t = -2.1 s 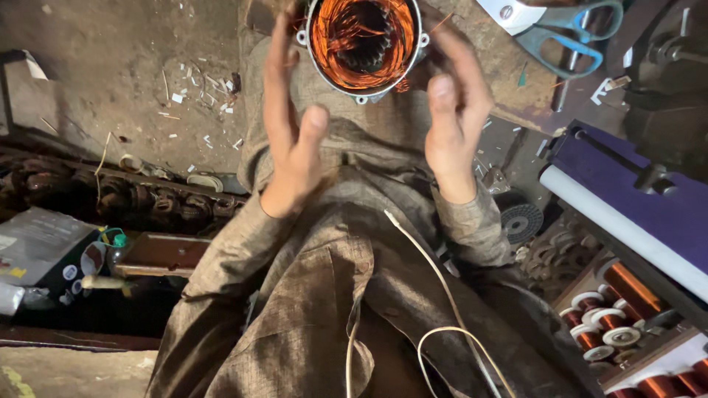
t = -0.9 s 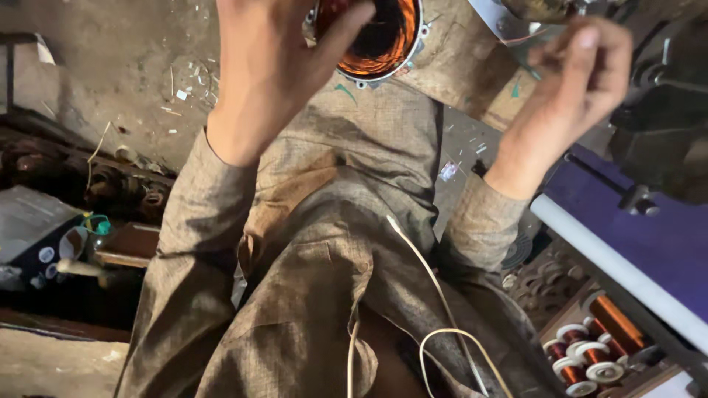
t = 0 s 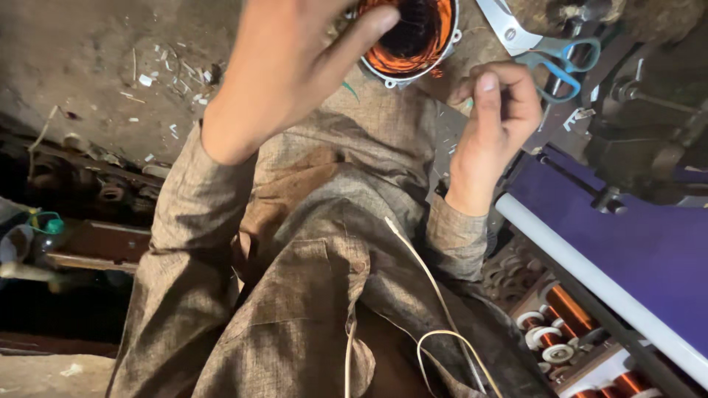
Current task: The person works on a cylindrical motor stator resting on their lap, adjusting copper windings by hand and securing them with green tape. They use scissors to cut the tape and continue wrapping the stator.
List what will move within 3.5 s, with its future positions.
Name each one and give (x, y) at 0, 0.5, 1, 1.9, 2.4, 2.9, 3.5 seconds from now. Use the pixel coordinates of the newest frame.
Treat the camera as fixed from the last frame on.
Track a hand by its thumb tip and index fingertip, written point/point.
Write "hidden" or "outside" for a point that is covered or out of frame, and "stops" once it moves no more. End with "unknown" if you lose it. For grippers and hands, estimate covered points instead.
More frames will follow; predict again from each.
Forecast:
left hand: (371, 15)/outside (403, 91)/(434, 50) (387, 87)/(382, 70) (405, 59)/outside (406, 102)/(408, 68) (368, 20)/(360, 9) (386, 60)/(382, 43)
right hand: (488, 75)/(482, 80) (406, 132)/(459, 94) (435, 125)/(451, 120) outside (525, 6)/(536, 10) (568, 41)/(547, 31) (573, 46)/(559, 35)

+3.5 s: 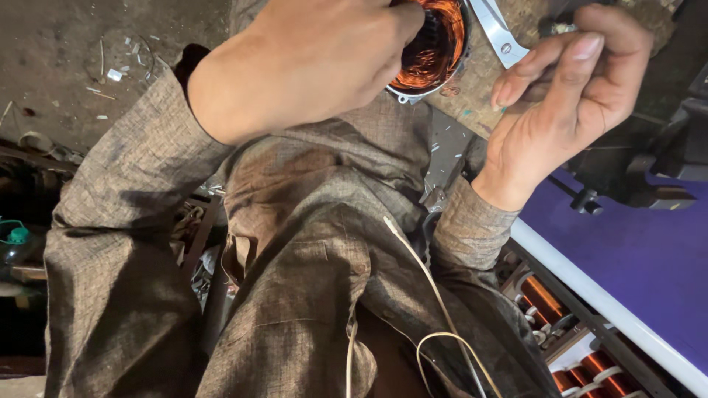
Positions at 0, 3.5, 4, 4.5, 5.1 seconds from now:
right hand: (594, 44)/(579, 30) (451, 85)/(464, 82) (430, 96)/(440, 91) (435, 104)/(444, 102) (436, 101)/(455, 94)

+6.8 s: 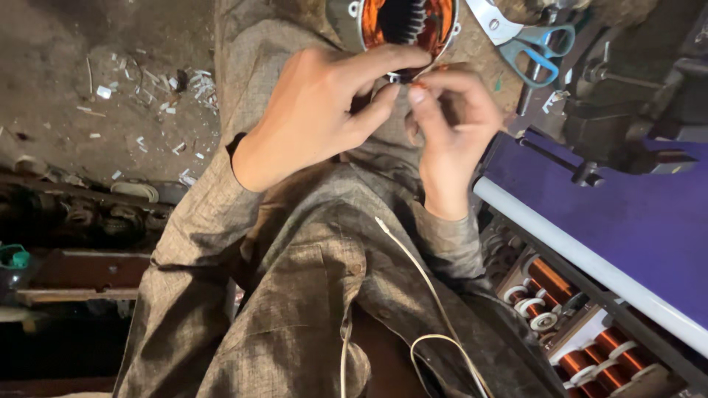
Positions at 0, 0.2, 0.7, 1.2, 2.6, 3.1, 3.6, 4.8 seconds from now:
motor stator with copper windings: (405, 22) (405, 22) (405, 22) (405, 22) (405, 22) (431, 15) (471, 29) outside
left hand: (395, 87)/(421, 49) (389, 85)/(415, 48) (388, 82)/(412, 41) (387, 100)/(390, 49) (357, 73)/(331, 24) (401, 97)/outside (395, 88)/outside (396, 95)/outside
right hand: (416, 84)/(427, 78) (401, 100)/(440, 76) (425, 77)/(436, 67) (435, 87)/(449, 78) (485, 72)/(485, 53) (433, 54)/(454, 20) (454, 86)/(499, 33) (562, 166)/(512, 172)

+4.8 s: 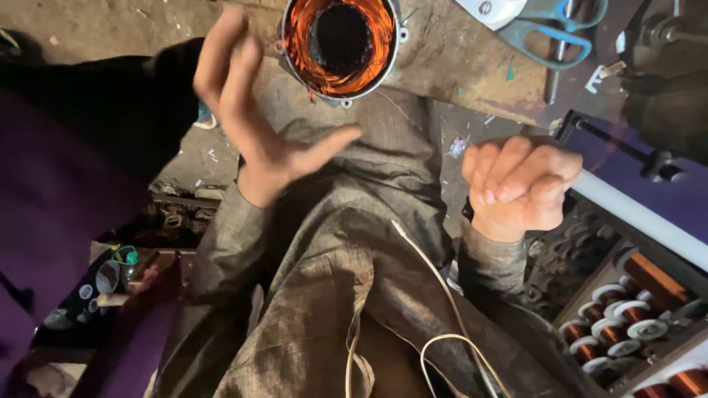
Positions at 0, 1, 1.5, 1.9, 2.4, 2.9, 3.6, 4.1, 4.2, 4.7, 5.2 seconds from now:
motor stator with copper windings: (341, 42) (341, 42) (341, 42) (341, 42) (341, 42) (341, 42) (341, 42) (381, 64) (381, 68) (353, 106) (353, 106)
green tape strip: hidden hidden hidden hidden (464, 134) (482, 117) (645, 92) (543, 86) (560, 89) (613, 127) (519, 141)
left hand: (359, 131)/(259, 59) (393, 161)/(379, 123) (328, 123)/(311, 95) (368, 152)/(351, 148) (439, 171)/(443, 100) (431, 131)/(453, 108) (355, 120)/(345, 101) (387, 104)/(340, 27) (381, 111)/(337, 40) (351, 202)/(329, 161) (436, 190)/(425, 179)
right hand: (560, 193)/(508, 197) (678, 150)/(604, 154) (707, 46)/(672, 55) unknown

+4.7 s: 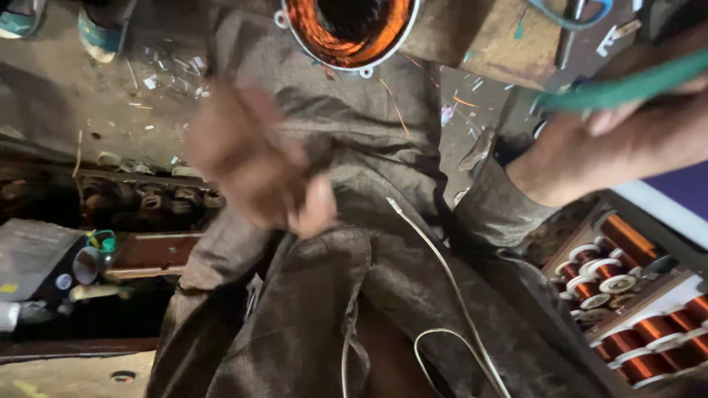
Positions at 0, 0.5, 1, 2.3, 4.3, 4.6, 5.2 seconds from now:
green tape strip: (636, 86) (532, 101) (425, 30) (441, 49) (428, 50) (423, 54) (427, 56)
left hand: (340, 178)/(312, 128) (435, 161)/(423, 150) (416, 153)/(404, 137) unknown
right hand: (686, 87)/outside (470, 141)/(501, 103) (475, 1)/outside (482, 32)/(556, 11) (459, 29)/(511, 20) (456, 29)/(508, 22) (452, 30)/(477, 35)

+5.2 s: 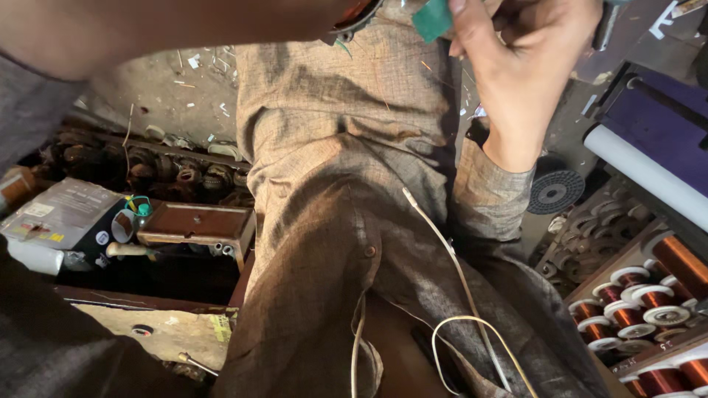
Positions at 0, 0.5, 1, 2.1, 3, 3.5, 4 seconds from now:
green tape strip: (433, 19) (431, 28) (396, 57) (413, 63) outside outside outside
right hand: outside outside (423, 26)/outside (421, 53)/(438, 25) (382, 12)/outside (391, 10)/outside (390, 12)/outside

